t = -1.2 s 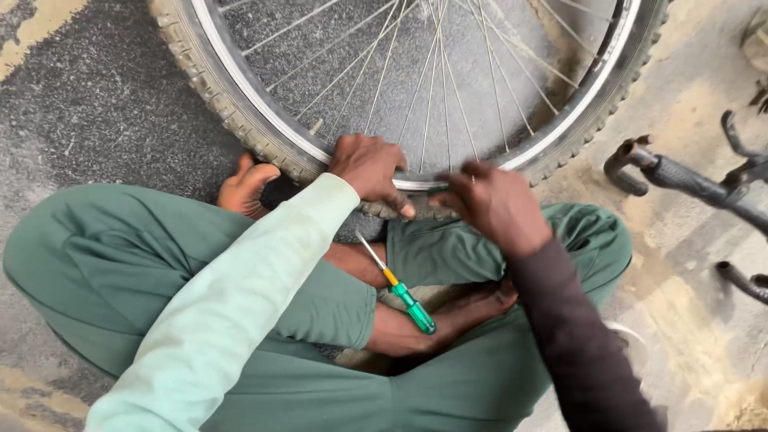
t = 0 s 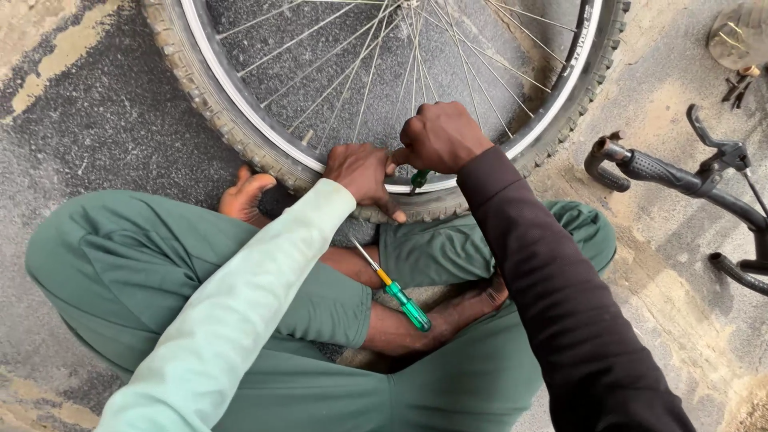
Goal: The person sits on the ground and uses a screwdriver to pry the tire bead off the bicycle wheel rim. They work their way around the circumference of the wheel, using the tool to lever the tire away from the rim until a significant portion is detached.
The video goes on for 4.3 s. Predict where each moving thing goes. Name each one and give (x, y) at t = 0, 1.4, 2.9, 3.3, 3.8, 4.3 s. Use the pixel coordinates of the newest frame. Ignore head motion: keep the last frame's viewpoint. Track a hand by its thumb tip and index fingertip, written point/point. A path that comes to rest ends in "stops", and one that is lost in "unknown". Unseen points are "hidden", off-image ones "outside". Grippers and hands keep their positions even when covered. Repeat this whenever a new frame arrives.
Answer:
dark green screwdriver: (419, 179) (433, 215) (424, 187) (425, 189) (425, 193) (427, 197)
bicycle wheel with knobby tire: (396, 54) (391, 50) (385, 56) (388, 56) (388, 61) (386, 70)
left hand: (397, 224)/(379, 176) (409, 218)/(395, 180) (410, 222)/(382, 185) (410, 219)/(379, 187) (411, 225)/(385, 181) (408, 222)/(383, 187)
right hand: (395, 158)/(420, 145) (427, 232)/(436, 204) (407, 179)/(420, 175) (383, 160)/(416, 168) (412, 165)/(446, 175) (433, 218)/(438, 200)

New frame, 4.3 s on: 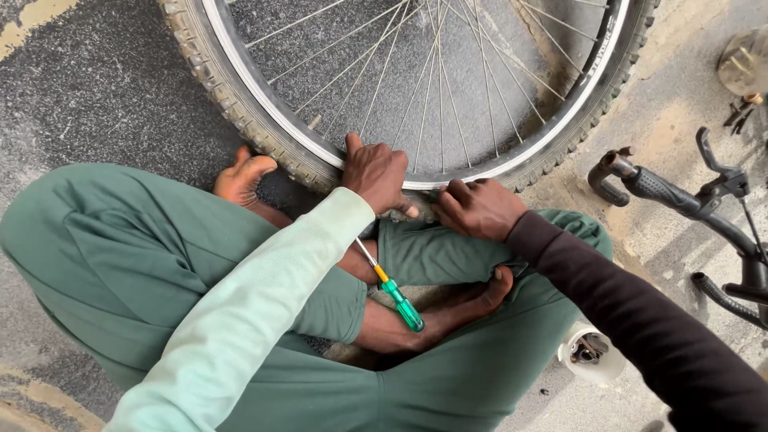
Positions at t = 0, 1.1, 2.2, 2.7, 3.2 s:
dark green screwdriver: (437, 193) (431, 170) (414, 152) (404, 125) (375, 121)
green screwdriver with yellow collar: (389, 284) (389, 284) (389, 284) (398, 291) (484, 251)
bicycle wheel with knobby tire: (410, 54) (414, 59) (414, 44) (400, 42) (406, 39)
left hand: (414, 218)/(392, 179) (416, 225)/(394, 179) (426, 166)/(397, 120) (418, 142)/(393, 114) (384, 139)/(364, 100)
right hand: (440, 216)/(447, 198) (403, 155)/(427, 144) (458, 168)/(466, 178) (395, 311)/(399, 277) (476, 268)/(480, 241)

